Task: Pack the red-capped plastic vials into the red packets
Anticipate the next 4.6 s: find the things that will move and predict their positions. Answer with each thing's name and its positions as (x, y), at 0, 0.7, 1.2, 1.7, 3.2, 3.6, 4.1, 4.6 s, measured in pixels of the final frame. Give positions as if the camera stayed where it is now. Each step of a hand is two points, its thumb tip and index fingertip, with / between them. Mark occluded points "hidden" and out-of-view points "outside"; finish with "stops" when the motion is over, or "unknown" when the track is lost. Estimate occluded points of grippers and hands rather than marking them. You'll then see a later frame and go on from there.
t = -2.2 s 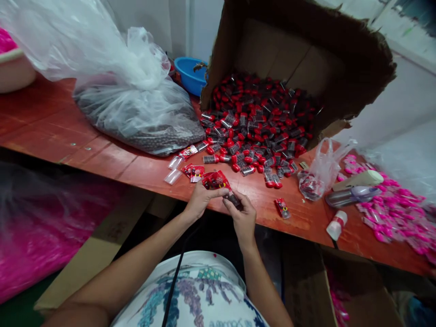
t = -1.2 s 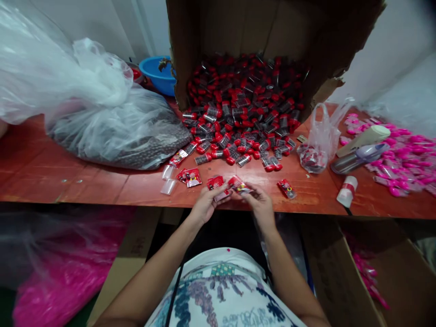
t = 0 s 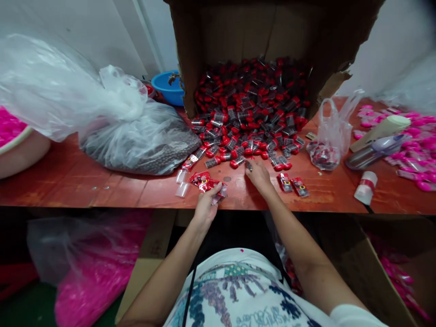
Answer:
stack of red packets: (215, 190) (214, 191) (214, 186) (214, 185) (224, 191) (218, 191) (205, 190) (208, 191)
red-capped vial 2: (249, 166) (235, 192) (236, 193) (236, 192) (240, 194) (274, 182) stops
red-capped vial 3: (237, 163) (237, 163) (237, 163) (237, 163) (237, 163) (237, 163) (229, 167) (226, 188)
left hand: (222, 184)/(219, 185) (220, 183)/(218, 184) (227, 187)/(222, 184) (232, 193)/(227, 184) (234, 192)/(233, 190) (229, 190)/(224, 186) (211, 185)/(208, 184) (211, 182)/(210, 182)
right hand: (248, 169)/(248, 161) (236, 201)/(233, 183) (237, 200)/(235, 187) (238, 200)/(239, 193) (247, 197)/(246, 190) (247, 191)/(246, 185) (232, 173)/(228, 167) (237, 191)/(232, 184)

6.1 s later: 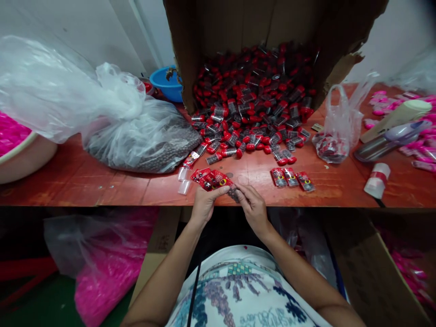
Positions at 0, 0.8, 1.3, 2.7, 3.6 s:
stack of red packets: (212, 181) (220, 185) (220, 187) (209, 188) (206, 181)
red-capped vial 3: (232, 191) (235, 187) (270, 177) stops
left hand: (229, 187)/(225, 182) (236, 192)/(232, 185) (229, 185)/(224, 182) (213, 178)/(210, 177) (223, 184)/(219, 180)
right hand: (240, 194)/(234, 184) (237, 198)/(234, 181) (259, 185)/(262, 176) (227, 188)/(228, 178) (229, 192)/(228, 179)

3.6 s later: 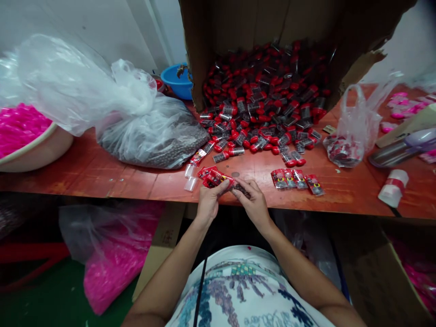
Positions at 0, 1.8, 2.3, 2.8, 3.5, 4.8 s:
stack of red packets: (213, 179) (199, 180) (209, 184) (216, 185) stops
red-capped vial 4: (238, 186) (270, 180) stops
red-capped vial 5: (221, 157) (217, 159) (240, 176) (237, 187) (240, 187) (239, 190)
left hand: (230, 182)/(225, 179) (205, 176)/(202, 176) (214, 175)/(212, 176) (221, 176)/(218, 177) (225, 178)/(219, 176) (234, 190)/(226, 176)
right hand: (236, 191)/(235, 178) (215, 161)/(218, 155) (240, 184)/(240, 170) (237, 197)/(239, 179) (239, 195)/(240, 179) (241, 199)/(237, 186)

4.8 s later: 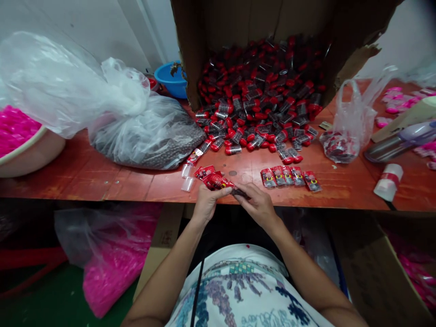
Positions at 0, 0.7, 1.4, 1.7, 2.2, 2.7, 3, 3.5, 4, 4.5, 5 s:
stack of red packets: (214, 182) (218, 181) (221, 185) (225, 186) (223, 186) (220, 187) (219, 184) (209, 181) (206, 185) (210, 184) (209, 184)
red-capped vial 5: (236, 189) (239, 188) (239, 189) (241, 190) (239, 188) (247, 182) (256, 178) stops
red-capped vial 6: (233, 150) (233, 150) (233, 150) (233, 150) (233, 150) (233, 150) (233, 150) (232, 151) (235, 166) (231, 185) (232, 186)
left hand: (231, 190)/(223, 176) (235, 188)/(231, 180) (239, 191)/(234, 183) (242, 192)/(239, 188) (239, 190)/(236, 185) (231, 186)/(229, 183) (227, 183)/(224, 181) (214, 178)/(209, 174) (209, 175)/(206, 175) (215, 176)/(211, 175) (214, 175)/(209, 173)
right hand: (238, 198)/(234, 185) (239, 200)/(240, 179) (239, 199)/(238, 182) (241, 197)/(242, 185) (241, 196)/(239, 182) (253, 189)/(252, 177) (242, 187)/(241, 178) (232, 159)/(226, 153) (233, 172)/(230, 167) (231, 191)/(227, 179) (232, 195)/(229, 180)

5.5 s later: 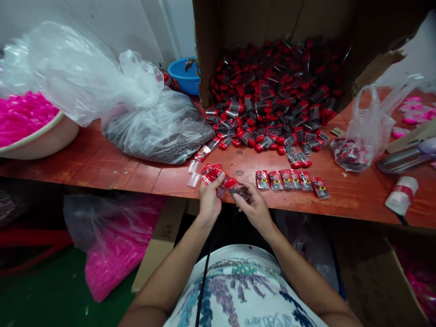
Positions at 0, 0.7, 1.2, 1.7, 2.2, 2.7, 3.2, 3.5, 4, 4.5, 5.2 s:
stack of red packets: (216, 180) (218, 176) (226, 179) (223, 179) (227, 176) (234, 180) (233, 182) (234, 181) (222, 180) (218, 181) (221, 183)
red-capped vial 6: (238, 188) (243, 188) (247, 188) (242, 191) (247, 185) (249, 188) (280, 177) (284, 177) stops
red-capped vial 7: hidden hidden hidden hidden hidden hidden hidden hidden hidden (239, 168) (242, 186)
left hand: (225, 175)/(219, 172) (234, 181)/(223, 170) (241, 189)/(234, 181) (241, 184)/(231, 179) (244, 179)/(234, 173) (250, 188)/(241, 183) (240, 180)/(237, 175) (240, 177)/(237, 174) (227, 174)/(224, 171) (223, 175)/(220, 173) (226, 174)/(223, 175)
right hand: (237, 195)/(237, 181) (244, 195)/(241, 182) (246, 194)/(245, 184) (246, 198)/(242, 185) (248, 192)/(248, 179) (248, 199)/(247, 181) (282, 183)/(284, 173) (255, 181)/(254, 174) (252, 155)/(245, 149) (243, 168)/(241, 166) (241, 192)/(237, 183)

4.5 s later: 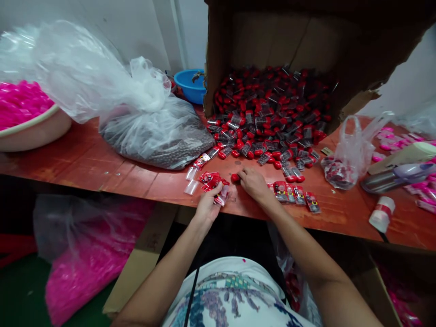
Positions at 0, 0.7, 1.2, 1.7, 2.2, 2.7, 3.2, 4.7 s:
stack of red packets: (218, 190) (221, 192) (220, 186) (221, 189) (225, 189) (225, 188) (226, 188) (233, 200)
red-capped vial 7: (238, 178) (242, 197) (244, 198) (247, 199) (249, 201) (247, 199) (249, 203) (278, 189)
left hand: (223, 184)/(221, 182) (226, 184)/(223, 184) (235, 190)/(229, 188) (239, 195)/(233, 186) (242, 197)/(234, 183) (244, 197)/(238, 191) (247, 198)/(240, 191) (238, 193)/(240, 190)
right hand: (242, 178)/(240, 177) (241, 203)/(237, 194) (240, 204)/(240, 194) (244, 204)/(242, 194) (245, 206)/(245, 196) (246, 208)/(245, 193) (245, 208)/(247, 198) (270, 193)/(272, 186)

